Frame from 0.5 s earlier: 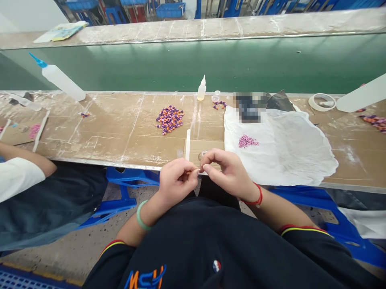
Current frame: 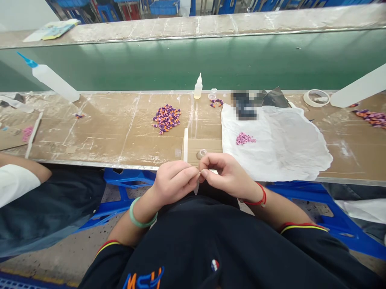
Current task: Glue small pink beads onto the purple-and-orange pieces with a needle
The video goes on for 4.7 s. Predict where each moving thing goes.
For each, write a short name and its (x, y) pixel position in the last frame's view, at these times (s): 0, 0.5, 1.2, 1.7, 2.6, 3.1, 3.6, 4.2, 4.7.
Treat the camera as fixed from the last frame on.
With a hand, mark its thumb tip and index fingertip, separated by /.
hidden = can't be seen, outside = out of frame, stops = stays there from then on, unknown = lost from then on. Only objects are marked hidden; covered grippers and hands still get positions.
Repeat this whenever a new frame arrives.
thin needle: hidden (210, 155) (202, 150) (197, 155) (204, 165) (203, 165) (203, 157) (237, 146) (239, 146)
purple-and-orange piece: (198, 173) (183, 163) (185, 161) (188, 155) (198, 163) (198, 164) (195, 156) (177, 153) (177, 152)
left hand: (197, 172)/(198, 179) (188, 166)/(185, 166) (190, 164)/(188, 164) (191, 159)/(188, 159) (199, 168)/(197, 166) (198, 168)/(196, 168) (199, 161)/(194, 158) (173, 150)/(172, 150) (162, 133)/(161, 131)
right hand: (201, 173)/(204, 178) (214, 157)/(215, 160) (203, 151)/(211, 153) (198, 155)/(204, 157) (206, 164)/(207, 171) (204, 164)/(206, 173) (206, 155)/(206, 160) (240, 145)/(237, 147) (244, 146)/(240, 147)

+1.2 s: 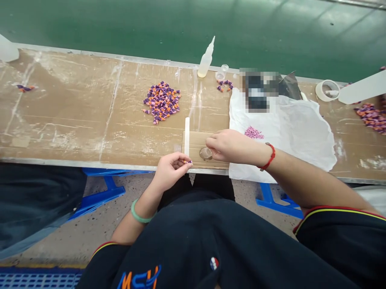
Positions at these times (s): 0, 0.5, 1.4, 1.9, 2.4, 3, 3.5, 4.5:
thin needle: (206, 148) (214, 165) (228, 185) (226, 185) (225, 173) (249, 146) (251, 146) (254, 145)
purple-and-orange piece: (188, 162) (205, 170) (225, 187) (223, 189) (218, 175) (176, 152) stops
purple-and-orange piece: hidden hidden hidden hidden hidden hidden (155, 118) (210, 152)
left hand: (194, 166)/(190, 164) (210, 176)/(201, 172) (223, 191)/(219, 187) (222, 191)/(215, 188) (221, 180)/(211, 171) (171, 146)/(170, 146) (155, 122)/(154, 119) (215, 155)/(206, 152)
right hand: (208, 149)/(217, 152) (216, 166)/(224, 170) (230, 184)/(233, 195) (229, 184)/(231, 196) (229, 170)/(230, 177) (254, 145)/(248, 146) (258, 147)/(251, 147) (257, 148)/(254, 148)

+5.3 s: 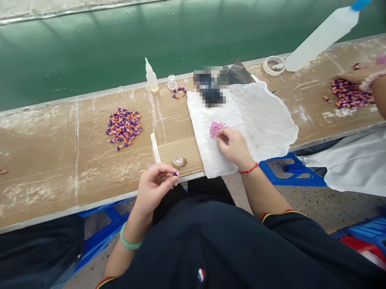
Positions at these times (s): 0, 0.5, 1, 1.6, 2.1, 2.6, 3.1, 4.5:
thin needle: (215, 136) (214, 139) (206, 160) (199, 172) (202, 174) (199, 176) (197, 181) (173, 162)
purple-and-orange piece: (174, 174) (177, 175) (197, 172) (197, 177) (199, 181) (195, 177) (195, 183) (161, 185)
left hand: (180, 177)/(175, 176) (181, 177)/(178, 177) (200, 169)/(198, 175) (199, 174)/(196, 179) (206, 175)/(196, 180) (193, 176)/(193, 184) (193, 181)/(194, 189) (166, 188)/(163, 186)
right hand: (219, 140)/(217, 140) (216, 140)/(217, 143) (209, 157)/(212, 165) (203, 169)/(205, 176) (206, 171)/(208, 181) (202, 173)/(202, 179) (202, 182)/(203, 187) (176, 163)/(182, 165)

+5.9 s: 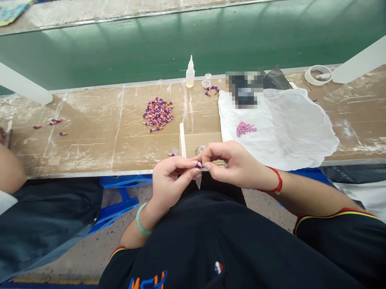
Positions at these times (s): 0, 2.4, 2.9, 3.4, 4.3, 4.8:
thin needle: (203, 166) hidden hidden hidden (233, 147) (248, 145)
purple-and-orange piece: (198, 165) hidden (181, 175) (170, 160) (162, 156) (159, 154)

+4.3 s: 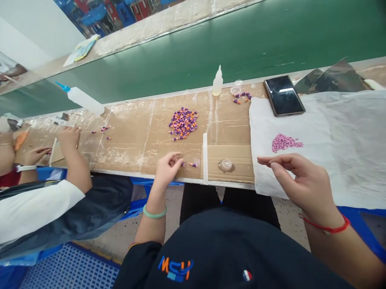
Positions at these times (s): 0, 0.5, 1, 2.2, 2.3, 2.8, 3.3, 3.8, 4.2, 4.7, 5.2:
thin needle: (265, 165) (287, 164) (307, 154) hidden hidden (249, 181) (244, 179) (242, 176) (245, 178) (246, 184) (237, 166)
purple-and-orange piece: hidden (176, 137) (177, 141) (208, 185) (212, 185) (238, 188) (237, 181) (234, 185) (239, 178) (244, 185) (215, 175)
left hand: (179, 158)/(180, 155) (172, 140)/(177, 139) (176, 144)/(176, 145) (213, 184)/(207, 185) (221, 180)/(212, 185) (245, 180)/(241, 186) (245, 182)/(238, 184) (249, 178)/(232, 182) (236, 178)/(234, 186) (242, 185)/(244, 192) (223, 176)/(216, 175)
right hand: (273, 164)/(268, 166) (294, 166)/(288, 167) (318, 158)/(306, 158) unknown

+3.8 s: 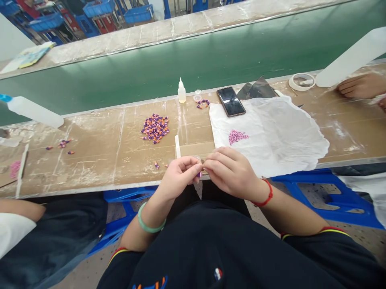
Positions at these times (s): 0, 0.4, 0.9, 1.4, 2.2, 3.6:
thin needle: (203, 165) (205, 166) (207, 171) (201, 159) (194, 157) (189, 170)
purple-and-orange piece: (198, 174) (202, 167) (205, 172) (185, 170) (179, 170) (184, 170)
left hand: (207, 165)/(198, 173) (200, 167)/(199, 175) (203, 172)/(205, 178) (191, 169)/(186, 171) (183, 172)/(180, 173) (187, 173)/(183, 172)
right hand: (207, 166)/(204, 172) (210, 165)/(209, 169) (211, 171)/(211, 175) (205, 159)/(208, 164) (194, 157)/(198, 160) (193, 169)/(194, 176)

